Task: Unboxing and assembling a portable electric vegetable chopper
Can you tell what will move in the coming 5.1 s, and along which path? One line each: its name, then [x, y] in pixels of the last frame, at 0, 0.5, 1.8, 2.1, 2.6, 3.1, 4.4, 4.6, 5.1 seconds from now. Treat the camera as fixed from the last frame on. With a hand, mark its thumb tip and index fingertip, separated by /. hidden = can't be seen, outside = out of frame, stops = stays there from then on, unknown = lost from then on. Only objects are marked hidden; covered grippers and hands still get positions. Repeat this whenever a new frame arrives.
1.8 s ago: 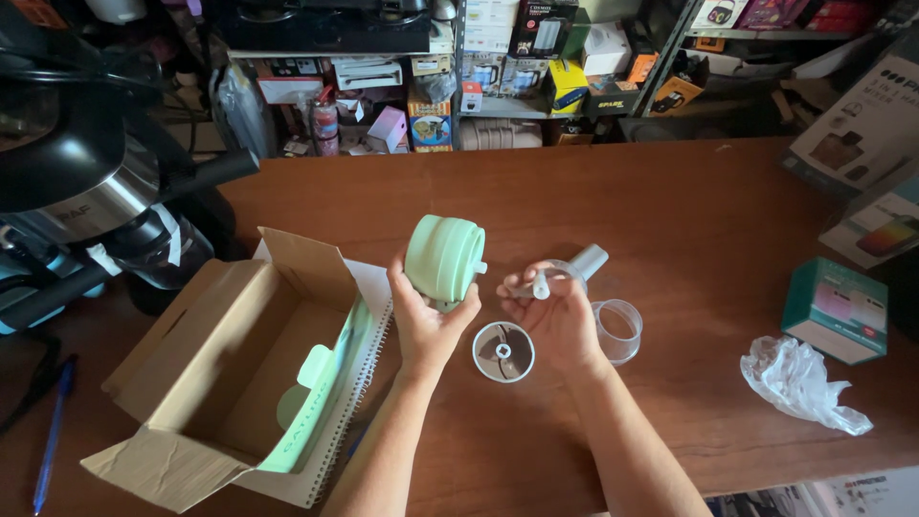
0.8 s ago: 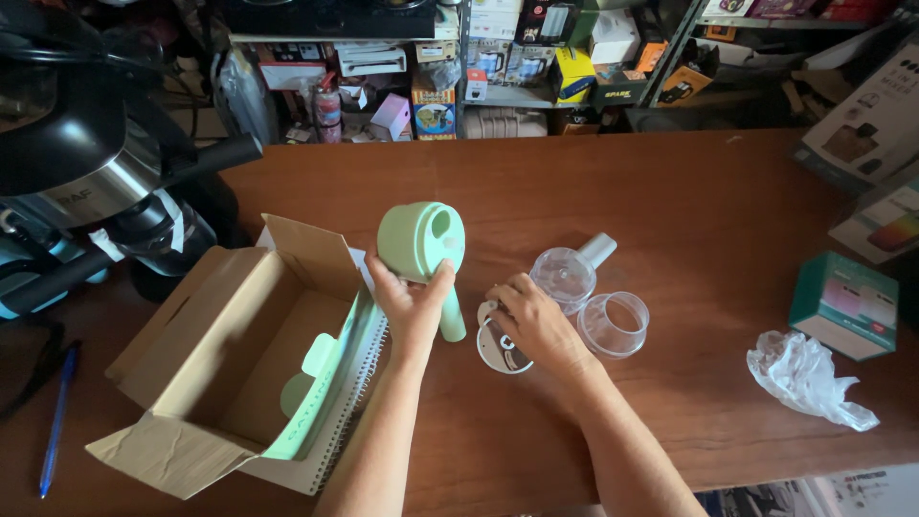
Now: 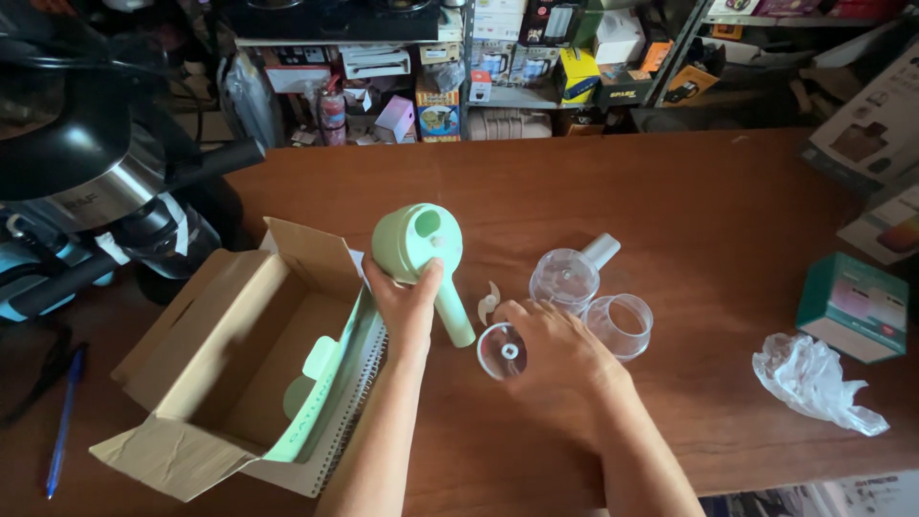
mint green chopper body with handle: [418, 247] [472, 261] stops
round metal slicing disc with white rim: [508, 350] [521, 284] [511, 287] [511, 287] [512, 284] [512, 285] [493, 280] [499, 285] [503, 285]
left hand: [446, 258]/[388, 236] [494, 293]/[450, 243] [468, 274]/[457, 244] [467, 274]/[462, 247] [464, 272]/[463, 250] [466, 274]/[463, 250] [475, 282]/[453, 248] [482, 289]/[456, 245] [500, 304]/[441, 251]
right hand: [497, 401]/[500, 321] [497, 328]/[539, 248] [492, 329]/[519, 253] [497, 327]/[542, 243] [487, 327]/[552, 243] [485, 324]/[559, 245] [523, 288]/[539, 237] [521, 288]/[525, 245] [519, 297]/[530, 280]

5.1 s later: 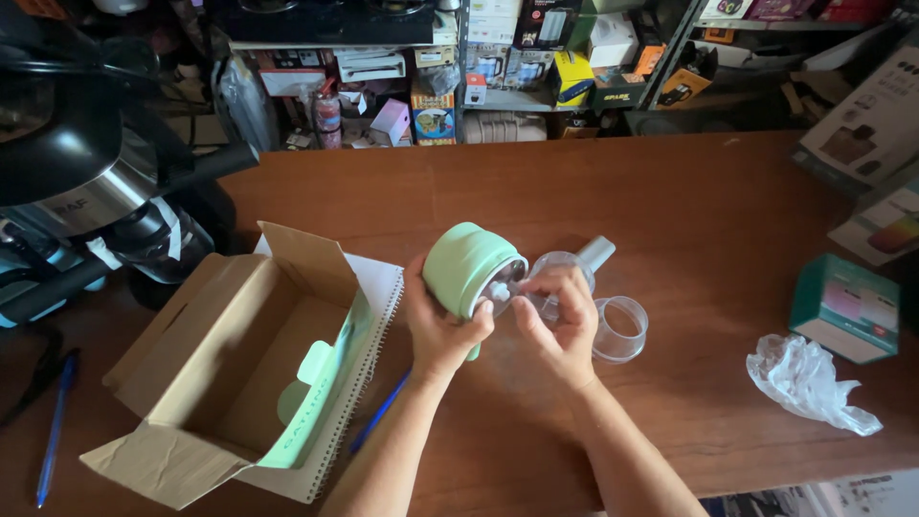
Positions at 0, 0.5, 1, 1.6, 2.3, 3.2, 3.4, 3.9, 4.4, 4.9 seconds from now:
mint green chopper body with handle: [468, 269] [470, 270] [467, 269] [477, 270] [478, 267] [473, 265] [438, 262] [429, 259] [451, 258] [460, 260]
round metal slicing disc with white rim: [498, 289] [503, 287] [497, 287] [502, 291] [496, 289] [484, 284] [451, 266] [453, 261] [488, 266] [495, 265]
small white shaft with chopping blades: hidden hidden hidden hidden hidden hidden [488, 303] [482, 315] [506, 281] [507, 282]
left hand: [495, 308]/[436, 255] [502, 309]/[441, 253] [485, 302]/[429, 254] [487, 292]/[459, 249] [469, 283]/[459, 249] [455, 273]/[442, 249] [420, 255]/[404, 243] [429, 262]/[403, 242] [481, 287]/[411, 244] [491, 293]/[417, 244]
right hand: [514, 300]/[525, 284] [499, 302]/[513, 287] [496, 308]/[526, 265] [509, 289]/[508, 244] [509, 291]/[510, 244] [526, 286]/[521, 243] [519, 285]/[520, 253] [485, 325]/[478, 311] [507, 295]/[522, 277] [508, 291]/[523, 268]

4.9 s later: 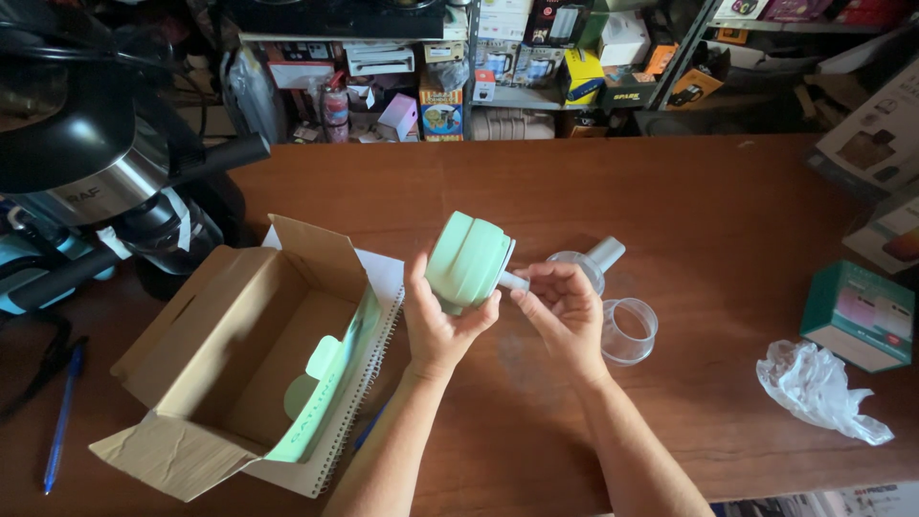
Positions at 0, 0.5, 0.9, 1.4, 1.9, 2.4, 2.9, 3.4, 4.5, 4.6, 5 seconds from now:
round metal slicing disc with white rim: [504, 266] [506, 267] [507, 267] [510, 268] [514, 267] [502, 282] [502, 283] [505, 286] [504, 279] stops
left hand: [499, 294]/[425, 242] [498, 294]/[429, 244] [499, 294]/[431, 245] [501, 297]/[435, 242] [509, 298]/[440, 245] [483, 289]/[433, 240] [474, 296]/[439, 229] [479, 301]/[441, 233] [481, 291]/[441, 229] [477, 288]/[435, 227] [462, 275]/[438, 234]

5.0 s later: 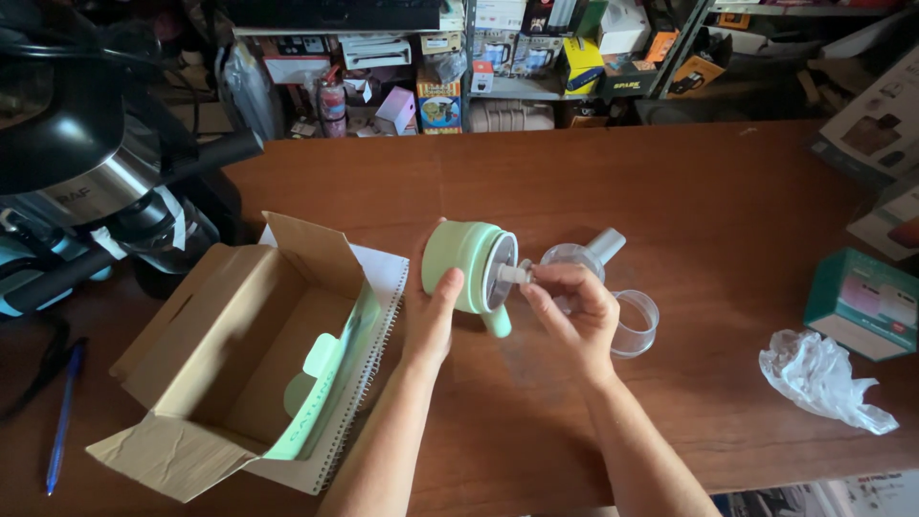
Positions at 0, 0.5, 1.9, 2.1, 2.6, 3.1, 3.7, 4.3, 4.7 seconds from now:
mint green chopper body with handle: [461, 267] [488, 281] [486, 278] [487, 278] [491, 283] [499, 287] [486, 280] [480, 288] [488, 290]
round metal slicing disc with white rim: [500, 273] [504, 273] [489, 261] [490, 261] [498, 266] [521, 276] hidden hidden hidden
small white shaft with chopping blades: [514, 274] [507, 273] [493, 256] [495, 256] [504, 266] hidden hidden [525, 283] [529, 280]
clear ribbed plastic chopper bowl: [572, 270] [572, 270] [572, 270] [567, 278] [531, 267] [522, 267] [526, 274] stops
left hand: [462, 268]/[437, 227] [458, 251]/[482, 256] [447, 247]/[494, 254] [445, 248]/[493, 254] [455, 250]/[496, 258] [474, 251]/[510, 265] [477, 255]/[473, 246] [471, 267]/[446, 257] [466, 258]/[475, 269]
right hand: [521, 286]/[535, 269] [521, 282]/[525, 270] [551, 314]/[582, 236] [547, 309]/[576, 239] [528, 311]/[565, 224] [518, 308]/[535, 238] [526, 305]/[545, 226] [533, 282]/[529, 230] [527, 279]/[535, 223]

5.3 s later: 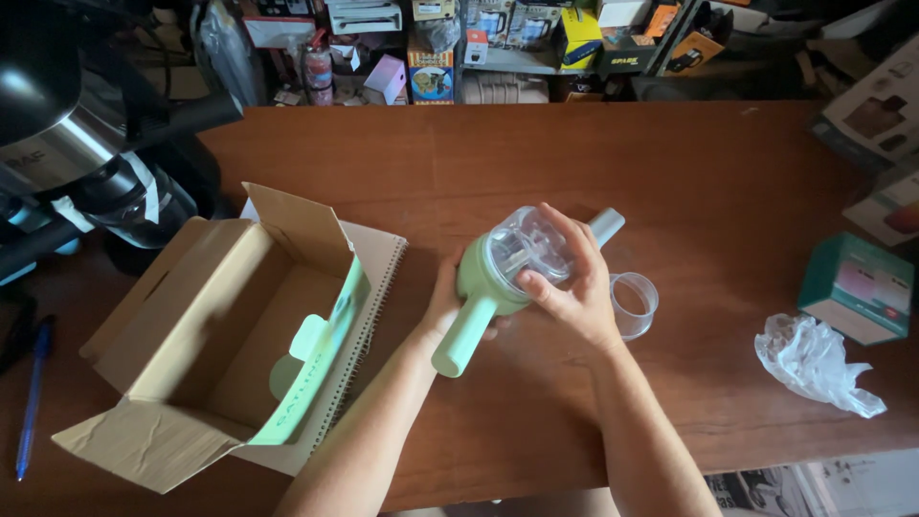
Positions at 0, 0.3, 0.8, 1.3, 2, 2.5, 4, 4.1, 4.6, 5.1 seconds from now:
clear ribbed plastic chopper bowl: [530, 250] [527, 253] [526, 260] [531, 262] [543, 269] [546, 269] [547, 271] [546, 271] [534, 262] [522, 245]
left hand: [466, 244]/[510, 278] [468, 235]/[504, 261] [464, 244]/[434, 237] [466, 242]/[436, 221] [482, 311]/[460, 225] [486, 310]/[463, 227] [485, 295]/[469, 222] [482, 290]/[467, 223] [473, 261]/[469, 223] [459, 241]/[502, 257]
right hand: [515, 281]/[544, 206] [516, 290]/[542, 206] [524, 288]/[545, 210] [527, 298]/[550, 218] [542, 286]/[550, 212] [539, 294]/[551, 215] [537, 292]/[551, 216] [537, 287]/[550, 215] [523, 277]/[547, 204] [496, 290]/[561, 208]

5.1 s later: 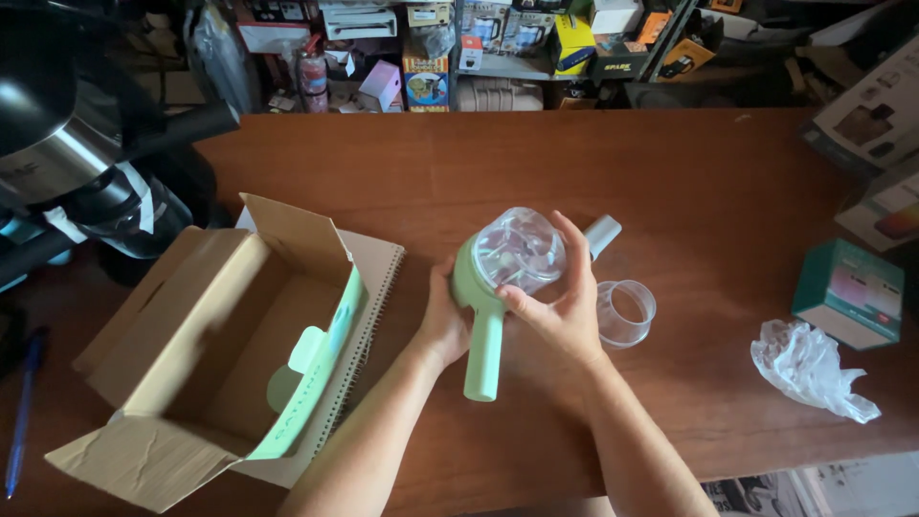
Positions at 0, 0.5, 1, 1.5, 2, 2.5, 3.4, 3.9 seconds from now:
small white shaft with chopping blades: [513, 254] [519, 259] [521, 262] [526, 265] [525, 265] [525, 270] [540, 266] [543, 271]
clear ribbed plastic chopper bowl: [520, 250] [523, 252] [528, 259] [529, 262] [531, 264] [530, 267] [542, 270] [546, 274]
left hand: [457, 245]/[499, 261] [464, 245]/[502, 265] [473, 244]/[490, 252] [474, 246]/[476, 242] [476, 247]/[473, 239] [478, 250]/[476, 240] [505, 290]/[478, 232] [502, 292]/[478, 234]
right hand: [494, 294]/[558, 213] [500, 292]/[549, 211] [500, 303]/[546, 210] [503, 303]/[545, 209] [507, 303]/[545, 212] [510, 314]/[542, 216] [531, 299]/[560, 208] [528, 312]/[559, 221]

